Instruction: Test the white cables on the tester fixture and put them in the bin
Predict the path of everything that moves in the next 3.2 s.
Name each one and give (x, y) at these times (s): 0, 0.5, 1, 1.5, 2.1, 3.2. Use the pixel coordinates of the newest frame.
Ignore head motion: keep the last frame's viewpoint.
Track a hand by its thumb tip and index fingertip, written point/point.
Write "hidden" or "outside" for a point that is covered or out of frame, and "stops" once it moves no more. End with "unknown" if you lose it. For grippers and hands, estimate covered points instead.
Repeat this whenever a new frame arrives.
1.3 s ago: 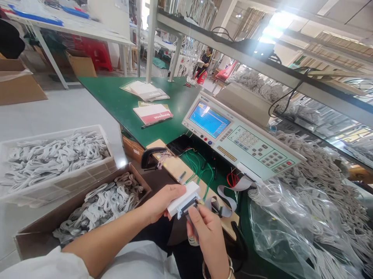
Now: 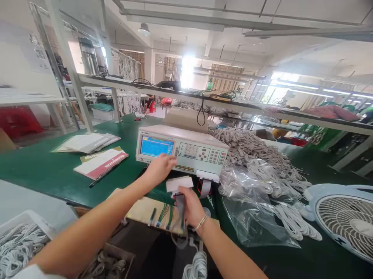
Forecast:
grey ribbon cable with white connector: (180, 194) (182, 183) (182, 182) stops
left hand: (178, 162)/(179, 159) (196, 135)/(192, 139) (195, 136)/(191, 140) stops
right hand: (179, 187)/(178, 185) (181, 171)/(183, 172) (182, 169)/(183, 170) (183, 166)/(181, 168) (182, 167)/(179, 170) (186, 180)/(185, 183)

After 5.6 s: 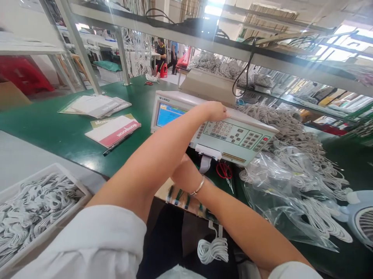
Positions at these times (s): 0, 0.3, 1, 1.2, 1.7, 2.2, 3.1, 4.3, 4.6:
grey ribbon cable with white connector: hidden hidden (247, 187) (237, 181) (233, 177) (233, 176) (235, 177) (235, 172) (236, 167)
left hand: (230, 115)/(226, 112) (229, 119)/(226, 111) (241, 125)/(228, 115) (265, 123)/(245, 118) (273, 128)/(253, 127) (272, 127)/(251, 128) (275, 126)/(252, 127) (270, 125)/(249, 126) (270, 125)/(249, 127)

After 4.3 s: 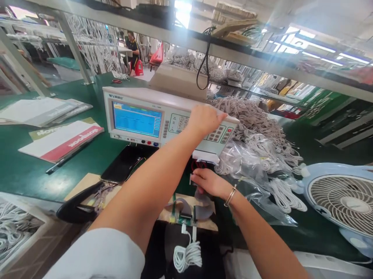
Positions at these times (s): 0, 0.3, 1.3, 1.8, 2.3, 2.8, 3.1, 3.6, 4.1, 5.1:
grey ribbon cable with white connector: (203, 165) (203, 159) (204, 173) (205, 173) (204, 172) (205, 167) (204, 167) (201, 170) stops
left hand: (227, 113)/(211, 117) (227, 113)/(211, 117) (229, 115)/(214, 117) (229, 115)/(213, 118) (228, 115)/(213, 118) (229, 111)/(213, 115) (231, 111)/(214, 115) (228, 115)/(217, 116) (195, 217)/(196, 212) (181, 220)/(180, 213)
right hand: (192, 182)/(196, 187) (177, 188)/(185, 192) (209, 166)/(206, 168) (209, 164)/(205, 168) (208, 163)/(203, 169) (205, 158)/(203, 161) (205, 159)/(202, 162) (207, 160)/(200, 163) (223, 215)/(215, 212) (187, 217)/(190, 217)

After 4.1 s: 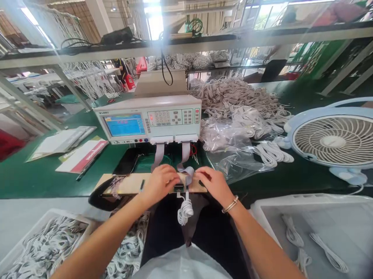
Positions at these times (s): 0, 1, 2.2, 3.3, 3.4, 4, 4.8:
left hand: (179, 178)/(181, 176) (173, 186)/(174, 183) (173, 181)/(176, 180) (170, 180)/(171, 181) (170, 180)/(171, 181) (170, 180)/(171, 181) (173, 183)/(173, 184)
right hand: (200, 172)/(195, 172) (180, 184)/(183, 184) (180, 182)/(179, 185) (176, 181)/(176, 178) (176, 181)/(176, 179) (176, 182)/(176, 178) (176, 185)/(180, 184)

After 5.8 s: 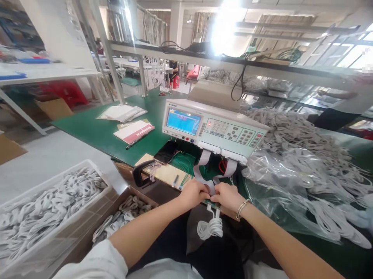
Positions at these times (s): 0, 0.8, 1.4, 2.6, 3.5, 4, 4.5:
coiled white cable: (210, 228) (210, 228) (210, 228) (210, 228) (209, 231) (210, 238) (195, 255)
left hand: (211, 198)/(209, 197) (186, 206)/(190, 204) (168, 258)/(172, 261) (170, 252)/(175, 255) (185, 224)/(187, 223) (212, 219)/(211, 227) (207, 224)/(206, 233)
right hand: (214, 198)/(218, 199) (209, 192)/(211, 188) (223, 195)/(228, 206) (212, 194)/(218, 198) (220, 217)/(217, 222) (217, 220)/(218, 228) (210, 229)/(212, 242)

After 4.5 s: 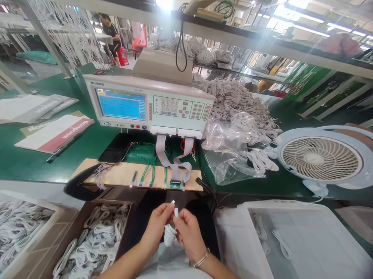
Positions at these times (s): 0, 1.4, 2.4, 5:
coiled white cable: (170, 232) (183, 212) (180, 207) hidden
left hand: (173, 204)/(174, 212) (175, 197)/(176, 199) (176, 193)/(176, 197) (197, 219)/(196, 206)
right hand: (176, 208)/(180, 217) (183, 197)/(184, 199) (189, 203)/(184, 200) (277, 180)/(274, 182)

